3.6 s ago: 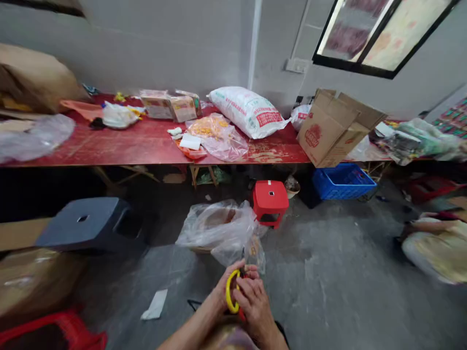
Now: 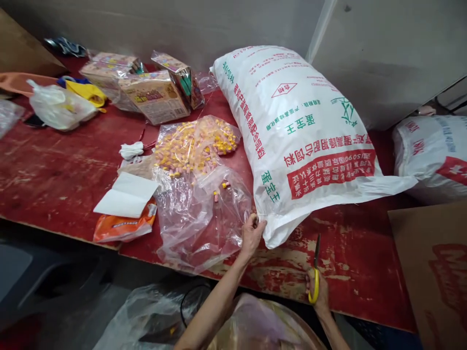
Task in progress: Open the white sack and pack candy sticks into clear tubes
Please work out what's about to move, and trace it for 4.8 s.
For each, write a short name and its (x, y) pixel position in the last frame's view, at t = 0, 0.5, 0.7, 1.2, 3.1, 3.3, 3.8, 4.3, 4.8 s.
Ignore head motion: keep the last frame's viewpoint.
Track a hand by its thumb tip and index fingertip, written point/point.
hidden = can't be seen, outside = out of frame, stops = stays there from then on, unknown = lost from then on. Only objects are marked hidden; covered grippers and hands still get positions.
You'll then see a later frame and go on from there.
red and yellow scissors: (315, 272) (325, 282) (326, 294) (328, 292) (290, 236) (289, 238) (277, 252) (275, 247) (276, 243)
white sack with red and green print: (301, 136) (303, 145) (301, 148) (301, 143) (307, 149) (306, 149) (305, 149) (302, 149) (300, 151)
right hand: (308, 270)/(308, 273) (323, 284)/(313, 283) (326, 295)/(311, 286) (330, 296)/(313, 284) (290, 245)/(271, 235) (287, 240)/(277, 234) (276, 252)/(267, 257) (274, 248)/(267, 253) (273, 246)/(268, 250)

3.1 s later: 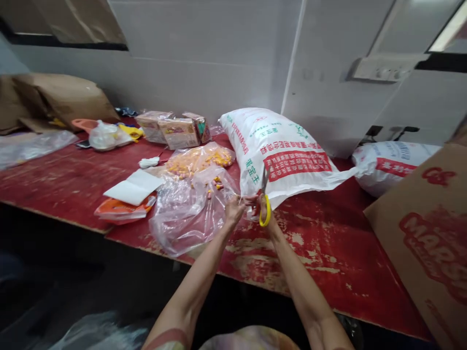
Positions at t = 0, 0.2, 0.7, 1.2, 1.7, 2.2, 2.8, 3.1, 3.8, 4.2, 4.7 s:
red and yellow scissors: (263, 197) (266, 211) (254, 222) (253, 223) (255, 220) (260, 215) (258, 217) (258, 215) (251, 209) (250, 192) (269, 211)
white sack with red and green print: (279, 154) (276, 153) (270, 152) (266, 150) (265, 150) (263, 149) (261, 149) (260, 148) (261, 149) (257, 149) (258, 151)
short piece of white string: hidden hidden hidden hidden hidden hidden hidden hidden hidden (236, 199) (221, 221)
left hand: (245, 204)/(245, 202) (243, 202)/(244, 201) (244, 200)/(244, 202) (242, 200)/(243, 202) (242, 200)/(243, 202) (242, 199)/(242, 202) (239, 192)/(240, 199) (240, 191)/(240, 199) (240, 194)/(240, 201) (237, 199)/(239, 203) (225, 223)/(228, 227)
right hand: (262, 198)/(250, 204) (263, 208)/(259, 214) (255, 221)/(249, 234) (254, 222)/(250, 235) (254, 221)/(251, 233) (257, 220)/(265, 223) (256, 222)/(262, 229) (256, 221)/(264, 225) (248, 209)/(257, 224) (255, 191)/(250, 205) (263, 213)/(269, 214)

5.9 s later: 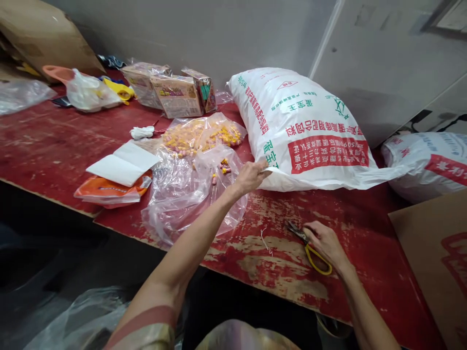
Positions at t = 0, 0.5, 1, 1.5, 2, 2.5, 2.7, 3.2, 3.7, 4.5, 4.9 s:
white sack with red and green print: (303, 128) (300, 128) (300, 129) (301, 128) (299, 129) (300, 130) (299, 129) (298, 135) (297, 137) (285, 130) (282, 127)
left hand: (269, 171)/(266, 176) (269, 169)/(268, 176) (268, 167)/(266, 175) (272, 164)/(266, 174) (272, 164)/(264, 174) (269, 166)/(261, 175) (268, 166)/(261, 175) (266, 210)/(270, 209) (267, 192)/(261, 191) (262, 196)/(257, 199) (262, 196)/(261, 189)
right hand: (303, 229)/(299, 230) (265, 188)/(262, 189) (266, 197)/(265, 199) (267, 186)/(265, 188) (266, 191)/(264, 192) (267, 191)/(266, 195) (268, 195)/(267, 196) (289, 199)/(280, 198) (279, 207)/(279, 213) (261, 187)/(262, 192) (268, 186)/(266, 188)

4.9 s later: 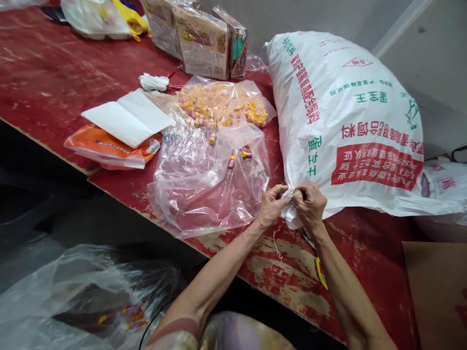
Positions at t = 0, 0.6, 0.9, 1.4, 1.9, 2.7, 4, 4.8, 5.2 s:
red and yellow scissors: (317, 262) (317, 262) (317, 262) (321, 257) (336, 285) (299, 238) (293, 230) (295, 228) (299, 227)
white sack with red and green print: (346, 124) (348, 127) (350, 127) (359, 133) (360, 132) (356, 129) stops
left hand: (294, 200)/(292, 192) (292, 201)/(287, 191) (294, 197)/(288, 191) (290, 187)/(285, 191) (291, 197)/(287, 191) (293, 197)/(288, 192) (295, 184)/(287, 189) (293, 181)/(285, 190) (293, 180)/(284, 191)
right hand: (302, 190)/(298, 191) (298, 192)/(295, 193) (335, 231)/(332, 231) (329, 268)/(329, 259) (332, 292)/(332, 291) (312, 245)/(284, 242) (296, 246)/(280, 230) (289, 244)/(284, 234) (304, 243)/(284, 232)

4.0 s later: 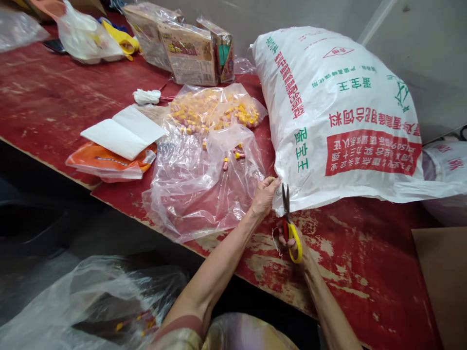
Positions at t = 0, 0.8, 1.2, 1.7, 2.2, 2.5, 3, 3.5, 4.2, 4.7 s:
red and yellow scissors: (288, 226) (291, 223) (294, 222) (290, 216) (329, 231) (348, 268) (361, 274) stops
white sack with red and green print: (338, 117) (339, 117) (339, 117) (339, 116) (340, 119) (341, 121) (347, 120) (338, 118) (351, 124) (352, 127)
left hand: (285, 179)/(278, 185) (283, 176)/(278, 186) (284, 175)/(277, 187) (280, 179)/(275, 191) (280, 186)/(276, 188) (286, 190)/(279, 185) (282, 185)/(279, 188) (287, 183)/(287, 181) (279, 189)/(280, 191) (287, 189)/(284, 188)
right hand: (291, 241)/(277, 227) (285, 239)/(282, 230) (299, 238)/(281, 229) (294, 226)/(280, 227) (322, 243)/(310, 232) (349, 272)/(354, 275) (290, 203)/(293, 188) (310, 172)/(309, 176) (311, 179)/(307, 184) (285, 216)/(282, 200)

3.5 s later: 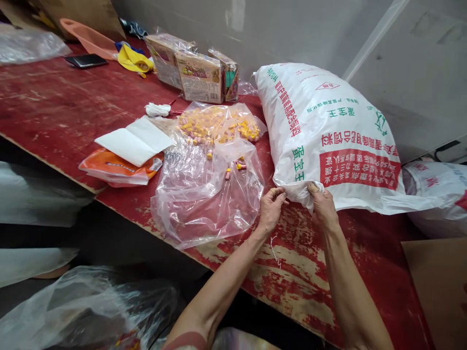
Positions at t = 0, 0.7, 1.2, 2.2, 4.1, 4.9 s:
white sack with red and green print: (330, 138) (341, 144) (341, 146) (335, 145) (302, 149) (336, 144)
left hand: (287, 193)/(286, 191) (279, 198)/(280, 200) (287, 198)/(284, 198) (282, 200)/(278, 196) (281, 210)/(278, 202) (283, 199)/(279, 196)
right hand: (308, 183)/(307, 186) (308, 189)/(305, 194) (285, 223)/(283, 208) (289, 193)/(286, 194) (267, 195)/(268, 200) (284, 195)/(280, 195)

